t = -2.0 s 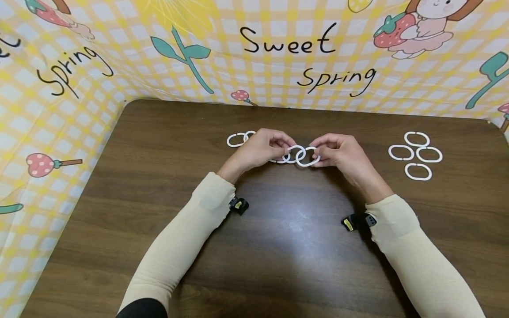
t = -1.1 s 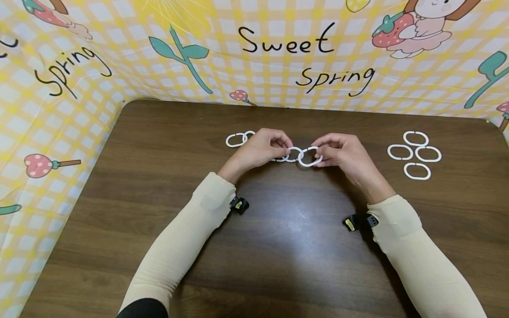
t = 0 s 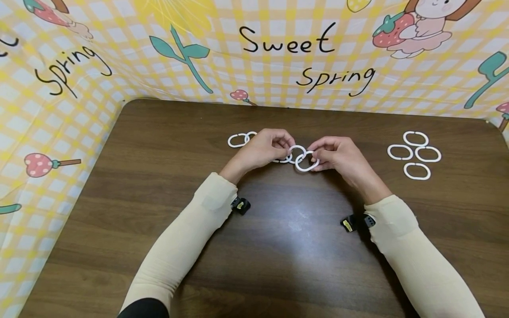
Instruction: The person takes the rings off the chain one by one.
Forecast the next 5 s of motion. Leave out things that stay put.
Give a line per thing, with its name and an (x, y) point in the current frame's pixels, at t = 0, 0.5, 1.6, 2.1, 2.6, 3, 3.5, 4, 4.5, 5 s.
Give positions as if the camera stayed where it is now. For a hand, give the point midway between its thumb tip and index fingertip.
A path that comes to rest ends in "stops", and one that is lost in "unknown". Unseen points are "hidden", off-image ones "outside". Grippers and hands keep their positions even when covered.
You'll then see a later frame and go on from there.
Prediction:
white plastic C-ring: (307, 162) (307, 163) (308, 164) (308, 163) (311, 164) (314, 164) (330, 160) (367, 158) (407, 158) (434, 163)
right hand: (302, 152) (301, 154) (302, 155) (303, 155) (305, 156) (308, 155) (323, 152) (360, 148) (402, 150) (430, 154)

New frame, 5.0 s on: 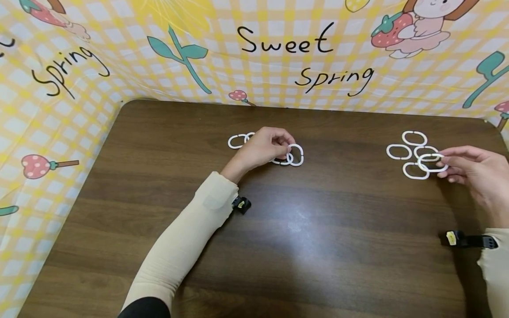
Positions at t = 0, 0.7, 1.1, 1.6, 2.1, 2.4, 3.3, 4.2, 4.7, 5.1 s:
white plastic C-ring: (433, 163) (447, 169) (446, 171) stops
right hand: (429, 154) (443, 161) (441, 162) (441, 163) (441, 162) (446, 161) (398, 148) (340, 145) (316, 147) (306, 147)

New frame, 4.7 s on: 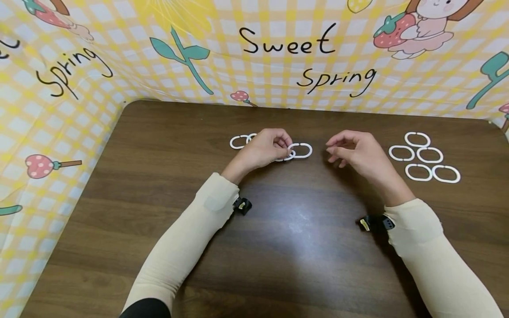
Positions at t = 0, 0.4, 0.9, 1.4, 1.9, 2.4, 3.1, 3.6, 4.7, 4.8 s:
left hand: (281, 151) (281, 151) (284, 150) (283, 150) (278, 150) (275, 156) (272, 161) (271, 159) (273, 152) (273, 153)
right hand: (318, 148) (307, 148) (300, 148) stops

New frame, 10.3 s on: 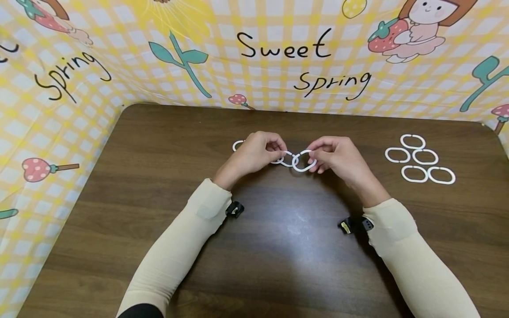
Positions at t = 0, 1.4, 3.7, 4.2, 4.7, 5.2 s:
white plastic C-ring: (305, 161) (399, 144) hidden (436, 143) stops
right hand: (300, 153) (397, 138) unknown

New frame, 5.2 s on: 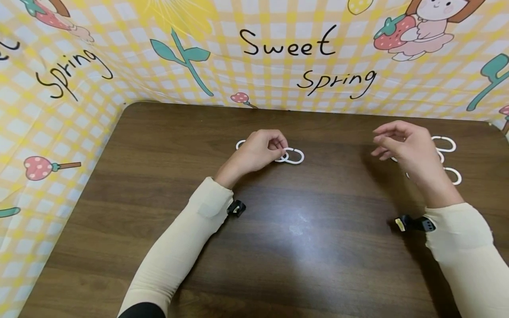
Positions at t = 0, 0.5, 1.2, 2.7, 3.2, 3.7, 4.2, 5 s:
white plastic ring chain: (278, 155) (278, 155) (278, 155) (286, 154) (286, 153) (287, 152) stops
right hand: (364, 137) (333, 142) (299, 152) (298, 150) (299, 148) stops

